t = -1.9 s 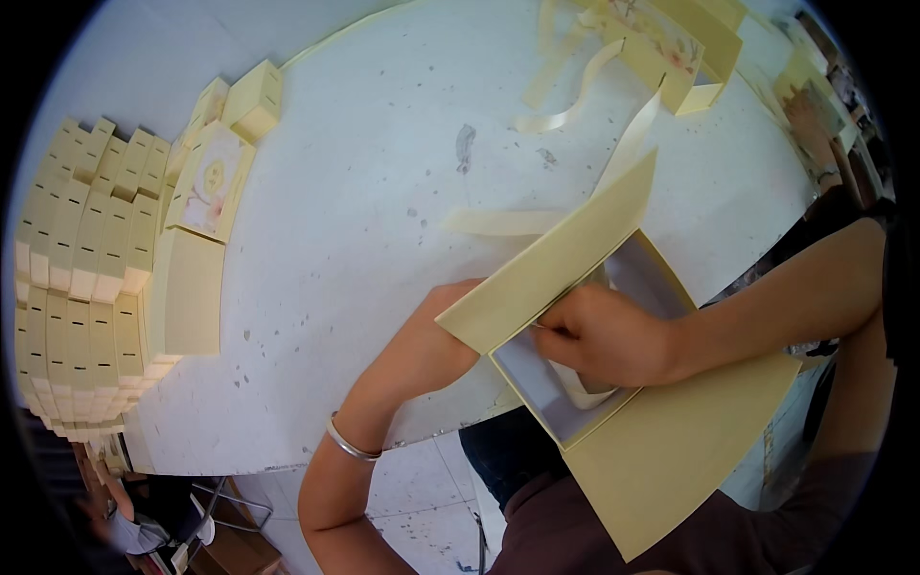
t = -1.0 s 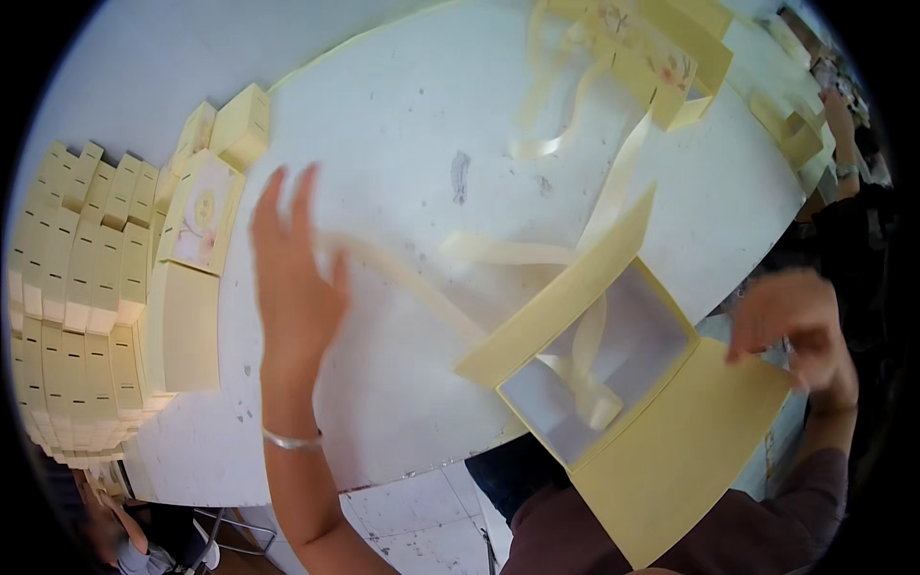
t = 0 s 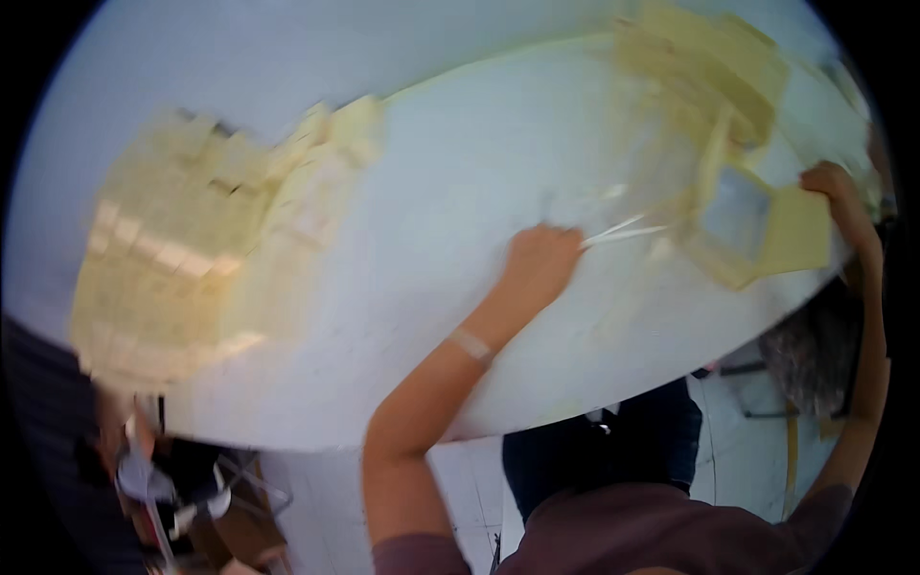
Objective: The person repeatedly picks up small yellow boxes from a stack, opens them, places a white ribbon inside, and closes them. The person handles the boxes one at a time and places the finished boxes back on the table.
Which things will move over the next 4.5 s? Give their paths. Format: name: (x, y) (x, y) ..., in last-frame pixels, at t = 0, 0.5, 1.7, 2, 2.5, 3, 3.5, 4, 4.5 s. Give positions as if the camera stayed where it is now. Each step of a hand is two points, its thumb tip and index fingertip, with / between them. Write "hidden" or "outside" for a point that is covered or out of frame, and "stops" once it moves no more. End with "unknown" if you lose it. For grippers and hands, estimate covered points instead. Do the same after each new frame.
yellow gift box with flaps: (740, 223) (720, 177) stops
yellow gift box with flaps: (280, 287) (257, 310) (546, 274) (549, 309) (547, 322) (569, 316) (596, 313) (639, 305) (637, 313)
white satin ribbon: (625, 230) (614, 197) stops
white satin ribbon: hidden hidden hidden hidden hidden hidden (597, 314) (622, 331) (615, 312)
left hand: (571, 255)/(561, 254) (270, 326)/(228, 303) (495, 341)/(468, 291) (435, 249)/(419, 235) (511, 351)/(452, 294) (521, 367)/(492, 323) (630, 408)/(655, 402) (577, 307)/(530, 217) (565, 326)/(529, 241)
right hand: (816, 190)/(811, 184) (791, 164)/(780, 130) (603, 288)/(594, 225) (582, 176)/(569, 162) (619, 328)/(588, 290) (596, 233)/(588, 242) (518, 231)/(531, 198) (610, 300)/(623, 293) (635, 345)/(636, 338)

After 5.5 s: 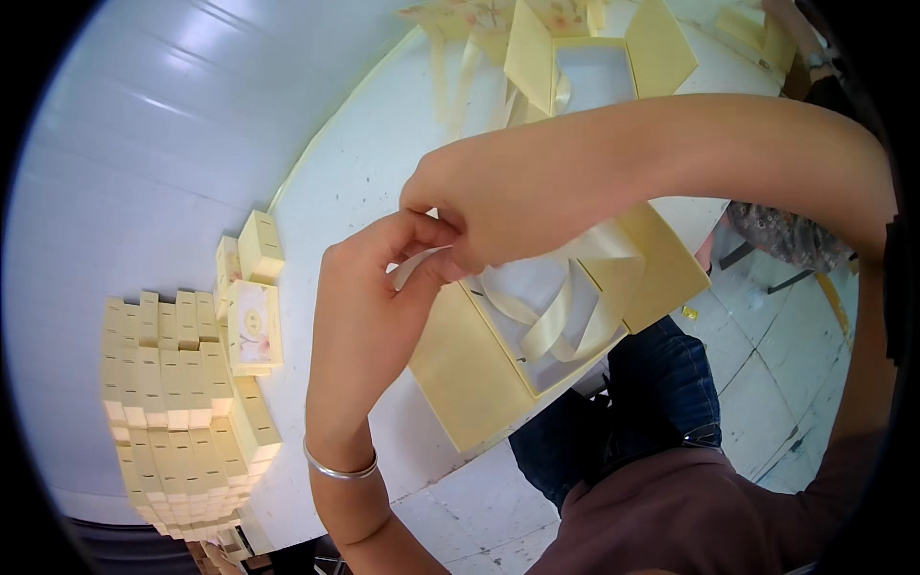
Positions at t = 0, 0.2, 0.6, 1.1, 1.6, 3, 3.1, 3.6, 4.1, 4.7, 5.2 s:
yellow gift box with flaps: (543, 309) (543, 309) (551, 310) (546, 305) (541, 308) (541, 294) (541, 294) (540, 298) (538, 297) (543, 289) (530, 298)
white satin ribbon: (546, 302) (562, 281) (554, 315) (570, 322) (565, 322) (501, 298) (492, 292) (523, 297) (537, 255) (513, 299) (484, 301)
left hand: (448, 253)/(442, 244) (374, 252)/(357, 221) (431, 318)/(358, 269) (430, 323)/(367, 273) (429, 323)/(367, 271) (319, 413)/(306, 403) (342, 401)/(326, 385) (461, 397)/(462, 378) (482, 421)/(478, 404) (355, 390)/(345, 383) (469, 355)/(426, 295)
right hand: (467, 262)/(455, 233) (474, 236)/(474, 238) (475, 288)/(483, 287) (521, 280)/(517, 282) (516, 271)/(516, 273) (549, 294)/(545, 295) (551, 291)/(546, 290) (573, 318)/(573, 317) (563, 322)/(546, 332) (572, 342)/(552, 320) (573, 392)/(560, 361)

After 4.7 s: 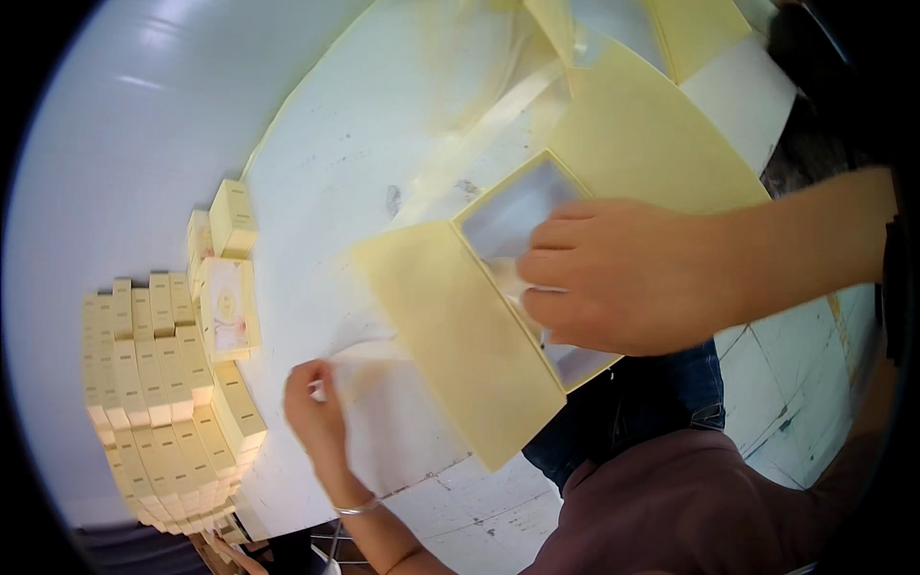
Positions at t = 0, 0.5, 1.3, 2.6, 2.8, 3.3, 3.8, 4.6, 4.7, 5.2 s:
yellow gift box with flaps: (546, 273) (539, 275) (547, 233) (601, 6) stops
yellow gift box with flaps: (227, 308) (227, 308) (227, 308) (513, 356) (526, 359) (505, 328) (523, 300) (541, 268) (537, 269) (551, 294)
white satin ribbon: (503, 280) (558, 227) (416, 361) (452, 137) stops
white satin ribbon: hidden hidden hidden hidden hidden hidden (525, 322) (541, 280) (537, 282) (597, 322)
left hand: (334, 386)/(323, 379) (456, 344)/(406, 279) (479, 316)/(455, 269) (424, 402)/(392, 343) (470, 429)/(457, 361) (424, 367)/(422, 361) (457, 396)/(459, 362) (517, 384)/(516, 341) (516, 386)/(514, 345) (489, 401)/(486, 363)
right hand: (579, 332)/(556, 308) (577, 385)/(564, 352) (586, 331)/(585, 293) (558, 358)/(508, 307) (578, 379)/(523, 340) (492, 250)/(435, 194) (398, 220)/(420, 214) (492, 288)/(519, 290) (488, 289)/(509, 291) (460, 269)/(472, 285)

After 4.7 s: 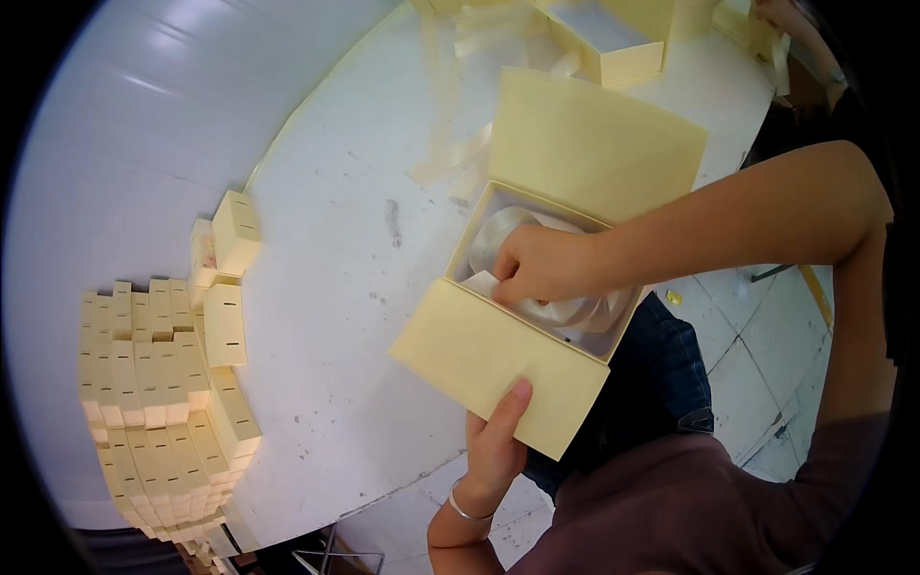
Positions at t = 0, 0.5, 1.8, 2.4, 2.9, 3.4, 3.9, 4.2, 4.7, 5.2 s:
yellow gift box with flaps: (539, 277) (553, 293) (560, 275) (557, 270) (557, 270) (551, 263) (542, 254) (538, 266) (535, 274) (543, 245)
white satin ribbon: (539, 287) (595, 307) (577, 308) (556, 292) (551, 292) (548, 281) (517, 184) (573, 157) (595, 156) (509, 308)
left hand: (516, 384)/(515, 347) (489, 396)/(487, 362) (415, 323)/(432, 302) (334, 406)/(334, 412) (378, 402)/(360, 380) (460, 375)/(463, 360) (458, 353)/(460, 337) (481, 381)/(441, 349) (521, 402)/(504, 377) (336, 423)/(329, 422)
right hand: (492, 292)/(512, 296) (470, 264)/(480, 281) (510, 275)/(503, 282) (507, 203)/(515, 205) (555, 241)/(558, 235) (548, 233)/(543, 224) (568, 166)/(558, 167) (587, 291)/(583, 288) (576, 306)/(564, 312) (603, 363)/(590, 339)

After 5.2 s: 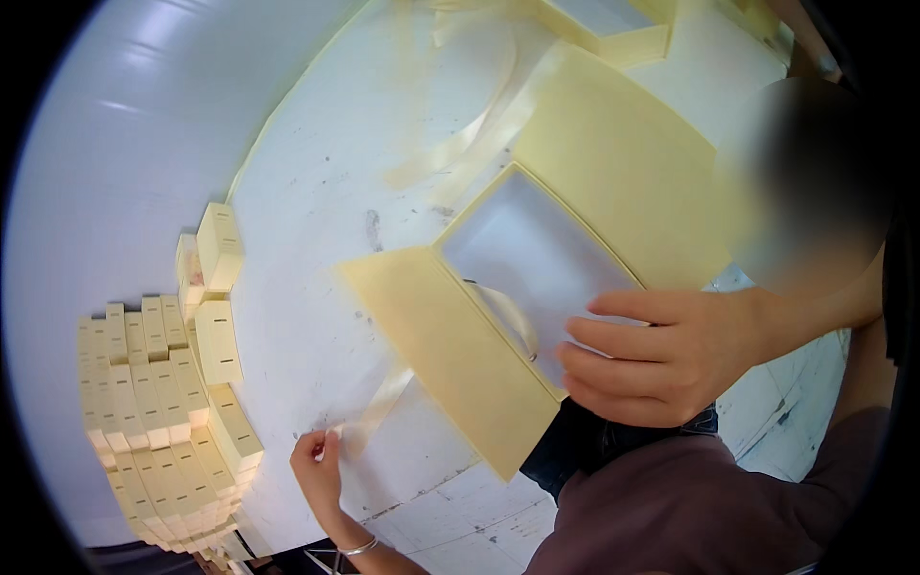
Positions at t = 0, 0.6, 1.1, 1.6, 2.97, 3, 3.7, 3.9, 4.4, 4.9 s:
yellow gift box with flaps: (539, 280) (535, 247) (518, 28) stops
yellow gift box with flaps: (217, 341) (217, 341) (217, 341) (229, 301) (452, 311) (454, 311) (467, 297) (485, 284) (493, 281) (493, 281)
white satin ribbon: (506, 313) (437, 347) (400, 110) stops
white satin ribbon: hidden hidden hidden hidden hidden hidden (491, 285) (491, 285) (510, 300) (442, 251)
left hand: (337, 434)/(330, 433) (502, 307)/(479, 297) (267, 295)/(226, 295) (241, 322)/(212, 311) (402, 342)/(415, 301) (397, 342)/(414, 306) (419, 391)/(419, 352) (421, 385)/(416, 344) (336, 383)/(299, 323) (392, 270)/(401, 281)
right hand: (603, 388)/(590, 367) (598, 321)/(622, 305) (656, 144)/(642, 90) (617, 258)/(615, 223) (410, 233)/(392, 162) (413, 242)/(399, 176) (494, 106)/(474, 104) (538, 139)/(501, 128) (478, 266)/(490, 253) (458, 217)/(503, 192)

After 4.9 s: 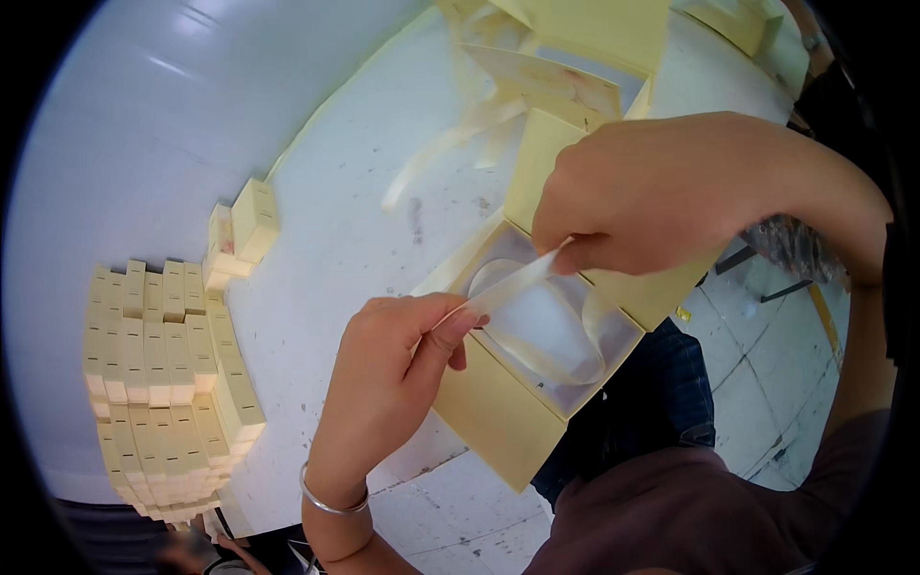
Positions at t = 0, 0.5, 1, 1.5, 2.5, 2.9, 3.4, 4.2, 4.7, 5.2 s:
white satin ribbon: (525, 295) (558, 342) (572, 348) (573, 355) (574, 351) (574, 344) (583, 336) (571, 337) (555, 308) (543, 258)
left hand: (474, 309)/(475, 319) (420, 363)/(308, 302) (433, 377)/(345, 308) (418, 370)/(349, 311) (478, 378)/(479, 336) (493, 342)/(484, 317) (483, 335)/(471, 313) (442, 348)/(432, 338) (327, 475)/(327, 479) (483, 426)/(478, 398)
right hand: (546, 265)/(582, 244) (478, 311)/(471, 318) (527, 304)/(527, 312) (533, 312)/(530, 316) (520, 317)/(518, 317) (526, 306)/(518, 316) (517, 300)/(527, 302) (504, 294)/(518, 299) (563, 248)/(563, 247) (605, 316)/(606, 312)

